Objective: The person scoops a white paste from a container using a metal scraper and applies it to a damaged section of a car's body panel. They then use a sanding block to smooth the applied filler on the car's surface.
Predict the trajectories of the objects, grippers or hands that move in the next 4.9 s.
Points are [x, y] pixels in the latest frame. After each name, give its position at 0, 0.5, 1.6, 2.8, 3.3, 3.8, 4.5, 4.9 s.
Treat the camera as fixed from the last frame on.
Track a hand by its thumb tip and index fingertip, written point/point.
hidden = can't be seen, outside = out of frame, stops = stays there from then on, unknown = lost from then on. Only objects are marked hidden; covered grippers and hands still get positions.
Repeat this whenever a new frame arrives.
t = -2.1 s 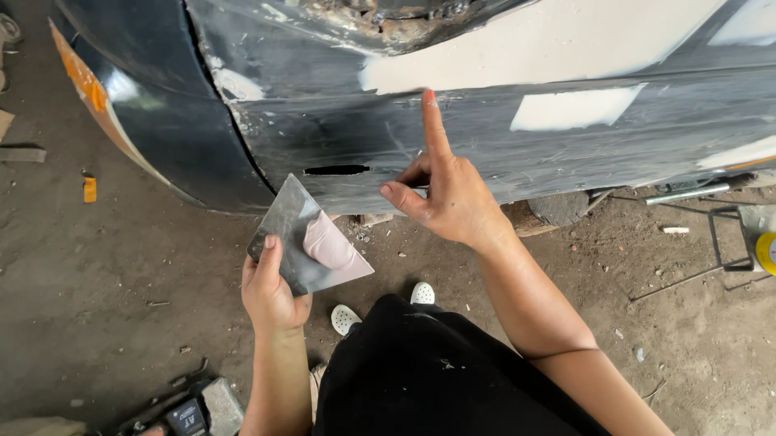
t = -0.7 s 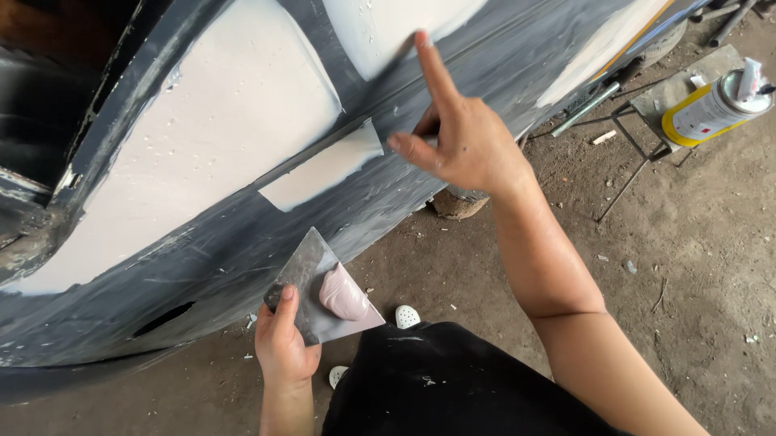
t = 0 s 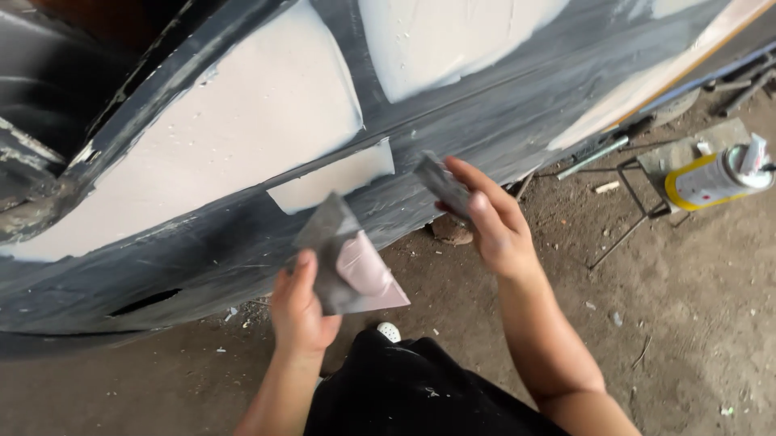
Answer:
metal scraper with pink filler: [347, 260] [395, 224] [515, 201] [555, 152] [490, 199] [503, 244] [509, 233] [461, 216]
flat metal scraper: [444, 185] [456, 277] [588, 196] [588, 206] [552, 261] [597, 270] [567, 238] [553, 242]
left hand: [306, 256]/[314, 238] [361, 220]/[375, 208] [489, 181]/[494, 179] [576, 211]/[552, 165] [478, 214]/[471, 176] [480, 232]/[484, 228] [498, 218]/[506, 209] [438, 199]/[443, 187]
right hand: [477, 196]/[454, 164] [458, 291]/[443, 265] [619, 230]/[583, 180] [583, 238]/[585, 218] [582, 274]/[564, 259] [670, 277]/[607, 251] [560, 286]/[565, 245] [533, 276]/[541, 241]

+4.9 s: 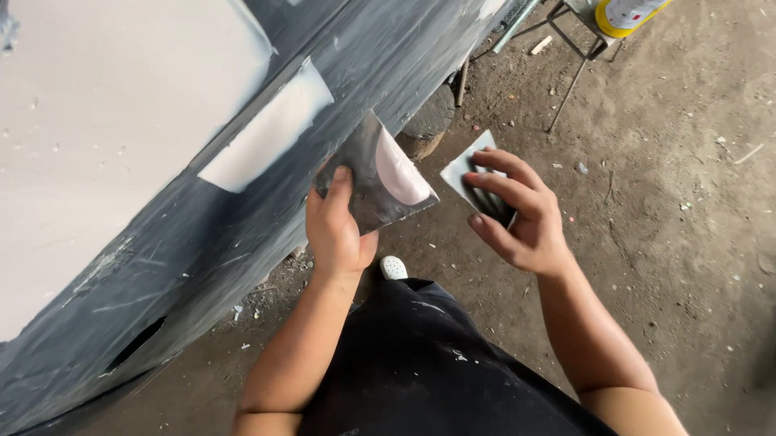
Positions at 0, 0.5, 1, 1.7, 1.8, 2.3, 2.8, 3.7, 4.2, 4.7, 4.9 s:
metal scraper with pink filler: [378, 178] [268, 224] [234, 268] [241, 265] [243, 267] [250, 268] [254, 269] [250, 265] [250, 258] [249, 253] [227, 246]
flat metal scraper: [478, 178] [392, 188] outside outside outside outside outside outside outside outside outside
left hand: [342, 170]/[348, 151] [231, 240]/[229, 210] [197, 279]/[199, 256] [204, 276]/[207, 254] [207, 276]/[209, 255] [216, 277]/[219, 256] [222, 278]/[224, 257] [215, 274]/[218, 251] [215, 265]/[220, 242] [210, 262]/[214, 235] [181, 260]/[194, 227]
right hand: [467, 224]/[463, 182] [409, 205]/[388, 169] outside outside outside outside outside outside outside outside [290, 21]/outside

